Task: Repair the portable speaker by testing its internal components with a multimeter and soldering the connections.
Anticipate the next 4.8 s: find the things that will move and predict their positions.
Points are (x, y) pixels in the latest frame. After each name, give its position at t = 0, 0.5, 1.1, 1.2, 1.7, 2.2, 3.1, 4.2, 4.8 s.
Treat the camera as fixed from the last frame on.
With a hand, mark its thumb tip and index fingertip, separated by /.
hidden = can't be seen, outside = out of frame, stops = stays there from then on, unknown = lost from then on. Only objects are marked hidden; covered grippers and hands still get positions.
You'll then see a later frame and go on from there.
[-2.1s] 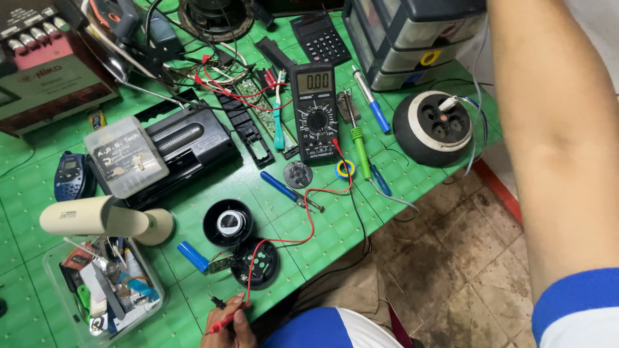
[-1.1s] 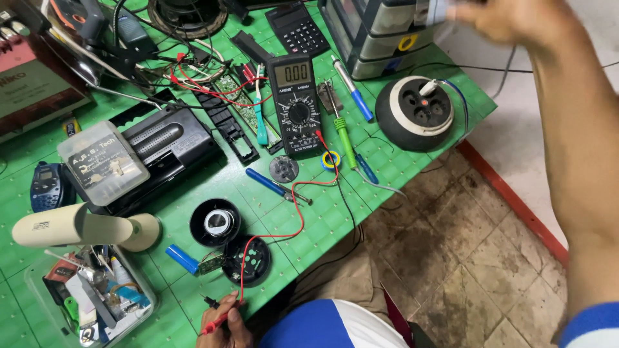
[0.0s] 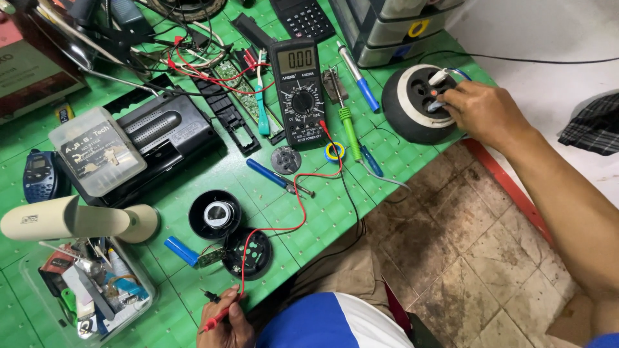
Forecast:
red and black multimeter probes: (215, 311) (216, 312) (221, 315) (222, 315) (225, 310) stops
right hand: (446, 105)/(441, 100) (442, 106)/(440, 101) (440, 108)/(441, 103) (441, 110)/(442, 106) (433, 99)/(441, 92) (306, 111)/(311, 98) (309, 109)/(309, 99) (301, 101)/(317, 107) (302, 107)/(314, 110)

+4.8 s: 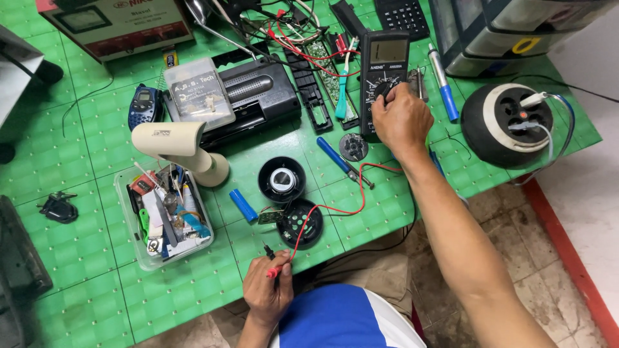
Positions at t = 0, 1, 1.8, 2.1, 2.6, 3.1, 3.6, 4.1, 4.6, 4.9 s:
red and black multimeter probes: (273, 267) (273, 265) (261, 259) (265, 253) (288, 257) (309, 239) (334, 195) (303, 137) (295, 156) (296, 184)
multimeter rotary dial: (384, 92) (384, 91) (370, 101) stops
left hand: (287, 265)/(286, 259) (285, 264)/(284, 258) (279, 260)/(280, 259) (284, 255)/(281, 252) (296, 261)/(294, 258) (289, 257)/(284, 238) (299, 250)/(273, 218) (256, 264)/(254, 254) (246, 262)/(246, 252) (251, 262)/(250, 255)
right hand: (380, 98)/(391, 103) (382, 99)/(391, 100) (363, 213)/(361, 223) (324, 230)/(325, 232) (291, 262)/(289, 257) (313, 245)/(312, 244) (333, 212)/(339, 205) (309, 152)/(315, 150) (302, 164)/(307, 157) (348, 176)/(351, 171)

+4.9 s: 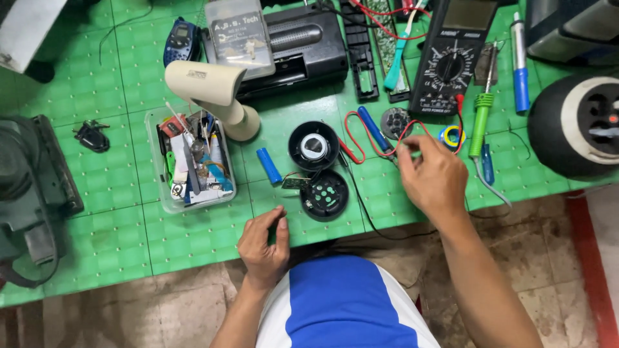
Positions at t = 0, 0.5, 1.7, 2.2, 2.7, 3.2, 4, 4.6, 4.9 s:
blue-handled metal tool: (377, 133) (382, 156) (378, 165) stops
blue and yellow solder spool: (452, 137) (452, 137) (452, 137) (464, 138) (490, 153) (401, 236) (328, 238) (290, 228) (287, 230)
small blue screwdriver: (486, 163) (486, 163) (486, 163) (486, 163) (486, 163) (486, 163) (489, 158) (476, 177) (388, 160)
left hand: (282, 219)/(282, 211) (284, 218)/(284, 211) (282, 219)/(283, 211) (282, 219)/(282, 211) (281, 219)/(281, 213) (376, 258)/(364, 209) (315, 235)/(322, 221) (285, 225)/(293, 211) (284, 223)/(293, 211)
right hand: (399, 147)/(404, 142) (388, 185)/(402, 183) (458, 152)/(460, 119) (452, 152)/(462, 128) (466, 167)/(492, 146) (399, 233)/(384, 237) (481, 164)/(491, 155) (475, 190)/(483, 179) (389, 170)/(395, 163)

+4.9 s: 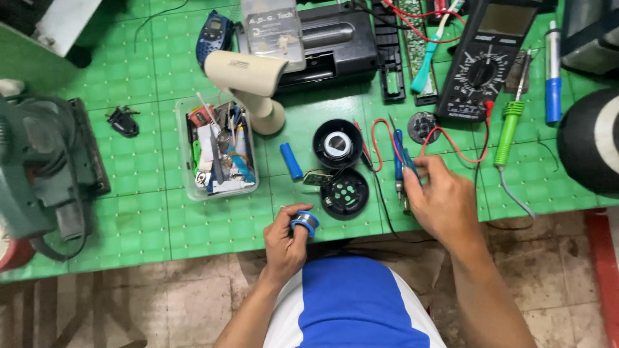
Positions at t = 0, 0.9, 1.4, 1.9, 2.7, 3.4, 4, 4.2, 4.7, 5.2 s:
blue and yellow solder spool: (305, 223) (305, 220) (335, 225) (330, 225) (325, 231) (321, 236) (329, 234) (332, 233) (329, 235) (330, 219)
small blue screwdriver: (408, 161) (343, 107) (346, 101) stops
left hand: (299, 218)/(310, 206) (302, 216)/(311, 204) (336, 220)/(348, 206) (331, 227)/(344, 197) (344, 238)/(345, 240) (338, 222)/(345, 236) (349, 220)/(355, 235) (351, 220)/(355, 235) (329, 212)/(339, 233) (346, 228)/(335, 197)
right hand: (408, 171)/(415, 165) (373, 103)/(365, 95) (350, 208)/(335, 192) (363, 207)/(357, 207) (363, 219)/(367, 216) (386, 207)/(373, 202) (364, 198)/(366, 209) (381, 186)/(378, 195) (383, 195)/(373, 196) (357, 186)/(355, 196)

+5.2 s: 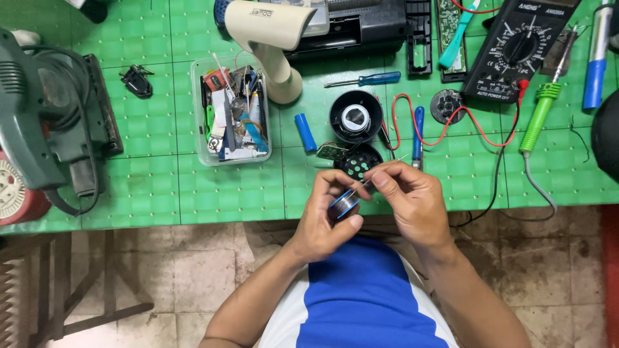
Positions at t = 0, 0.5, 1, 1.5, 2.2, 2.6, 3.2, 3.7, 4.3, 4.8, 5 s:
blue and yellow solder spool: (343, 206) (353, 193) (358, 197) (350, 192) (348, 199) (349, 200) (346, 205) (347, 208) (332, 199) (317, 194) (313, 193)
left hand: (360, 216)/(350, 183) (364, 208)/(347, 199) (363, 212)/(359, 197) (347, 197)/(354, 208) (351, 203)/(354, 215) (352, 206)/(353, 218) (349, 210)/(348, 221) (349, 212)/(347, 224) (332, 201)/(334, 213) (317, 198)/(313, 210) (313, 196)/(310, 202)
right hand: (374, 173)/(371, 183) (394, 165)/(388, 176) (397, 166)/(388, 174) (398, 166)/(390, 173) (402, 164)/(398, 180) (412, 160)/(407, 176) (411, 161)/(404, 176) (417, 161)/(406, 169) (472, 154)/(468, 160) (547, 116)/(561, 119) (528, 111)/(545, 120)

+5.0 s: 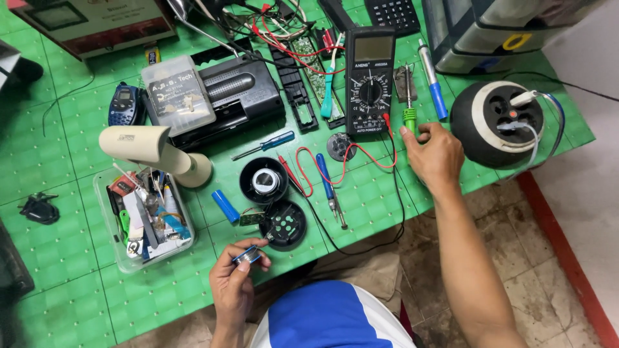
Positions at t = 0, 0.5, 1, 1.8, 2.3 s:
blue and yellow solder spool: (248, 256) (245, 257) (248, 260) (273, 239) (275, 237)
green soldering iron: (410, 117) (412, 121) (440, 136) (404, 216) (395, 219)
left hand: (247, 260)/(248, 265) (249, 255)/(252, 246) (253, 253)/(256, 255) (293, 226)/(290, 234) (294, 225)/(292, 231)
right hand: (404, 130)/(420, 132) (409, 129)/(418, 133) (435, 147)/(436, 145) (410, 228)/(414, 215) (403, 231)/(408, 218)

